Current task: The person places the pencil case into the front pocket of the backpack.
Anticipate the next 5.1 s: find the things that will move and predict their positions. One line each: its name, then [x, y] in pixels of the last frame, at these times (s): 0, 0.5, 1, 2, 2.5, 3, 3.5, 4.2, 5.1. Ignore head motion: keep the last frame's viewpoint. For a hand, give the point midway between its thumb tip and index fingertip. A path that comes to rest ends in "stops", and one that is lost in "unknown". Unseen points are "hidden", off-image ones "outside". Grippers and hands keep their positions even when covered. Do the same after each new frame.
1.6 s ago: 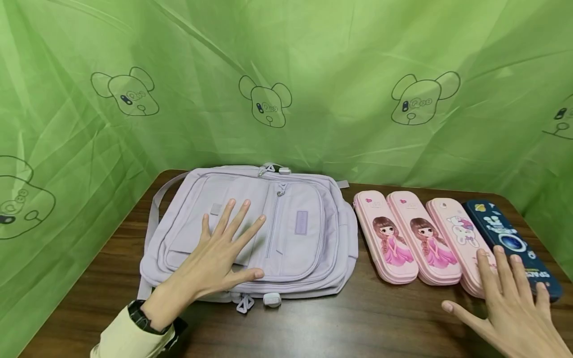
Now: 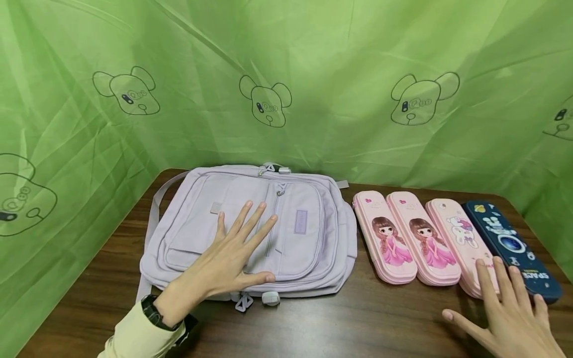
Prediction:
left hand: [273, 249] [274, 246] [278, 248] [323, 251] [314, 245] [265, 215] [225, 221] [213, 228] unknown
right hand: [466, 286] [469, 289] [471, 289] [496, 296] [489, 298] [486, 294] unknown

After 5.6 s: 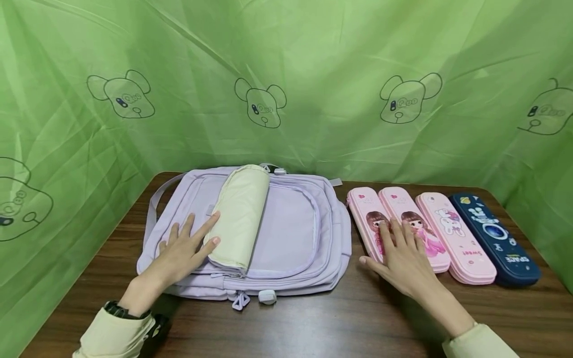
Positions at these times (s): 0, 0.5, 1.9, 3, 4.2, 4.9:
pink princess pencil case: [373, 229] [372, 231] [377, 225] [342, 243] [329, 241] [311, 246]
right hand: [372, 242] [371, 251] [384, 245] [367, 252] [371, 241] [356, 243]

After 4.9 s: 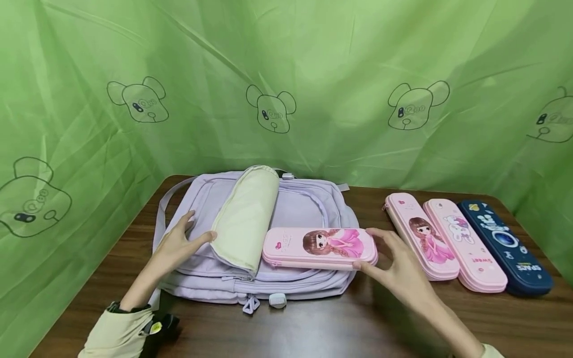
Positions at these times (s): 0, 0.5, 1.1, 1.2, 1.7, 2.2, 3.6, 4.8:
pink princess pencil case: [320, 248] [331, 228] [315, 234] [315, 236] [300, 249] [289, 250] [283, 248] [278, 250]
right hand: [364, 246] [365, 229] [345, 246] [345, 247] [332, 251] [323, 249] [314, 245] [300, 248]

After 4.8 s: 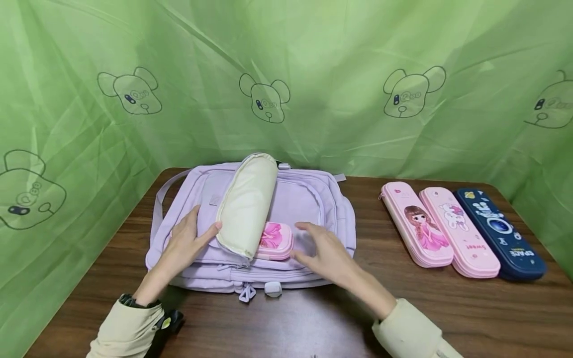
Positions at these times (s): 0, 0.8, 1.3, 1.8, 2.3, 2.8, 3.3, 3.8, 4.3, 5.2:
pink princess pencil case: [417, 224] [404, 225] [394, 223] [361, 210] [333, 216] [321, 213] [307, 210] [293, 209] [284, 211] [279, 210]
right hand: [295, 239] [405, 243] [404, 237] [380, 226] [369, 218] [359, 216] [344, 211] [327, 211] [307, 216] [296, 214]

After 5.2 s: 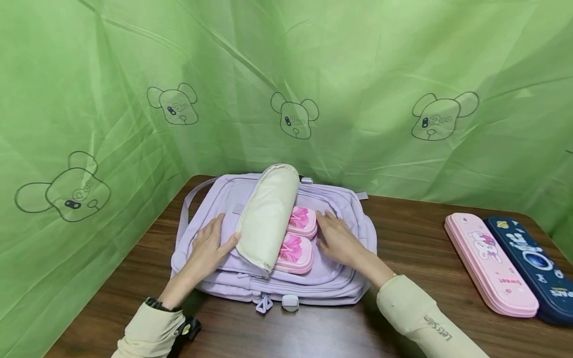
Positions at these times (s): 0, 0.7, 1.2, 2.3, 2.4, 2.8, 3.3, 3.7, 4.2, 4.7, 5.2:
pink bunny pencil case: [492, 265] [492, 265] [487, 261] [460, 252] [446, 242] [372, 226] [338, 229] [333, 238] [331, 245] [331, 249] [327, 252]
right hand: [316, 227] [417, 230] [488, 269] [467, 266] [455, 258] [384, 244] [355, 248] [351, 259] [347, 265] [348, 271] [346, 277]

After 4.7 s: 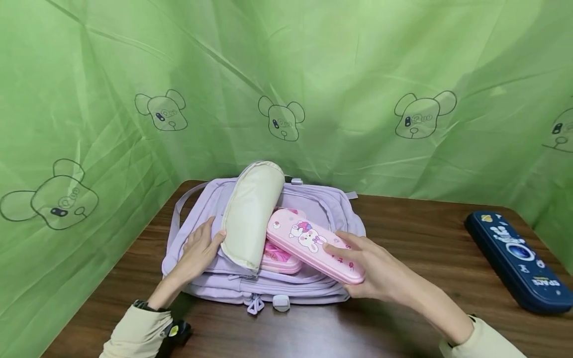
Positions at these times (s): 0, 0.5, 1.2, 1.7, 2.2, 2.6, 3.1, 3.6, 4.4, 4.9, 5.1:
lavender backpack: [264, 241] [264, 240] [263, 243] [265, 247] [266, 247] [266, 247] [266, 246] [265, 246] [270, 254] stops
pink bunny pencil case: [316, 247] [313, 249] [304, 248] [298, 254] [313, 249] [306, 255] [297, 255] [288, 248] [279, 258] stops
right hand: [335, 268] [334, 274] [326, 267] [321, 275] [336, 272] [330, 277] [321, 278] [312, 267] [288, 271] [309, 267] [309, 267]

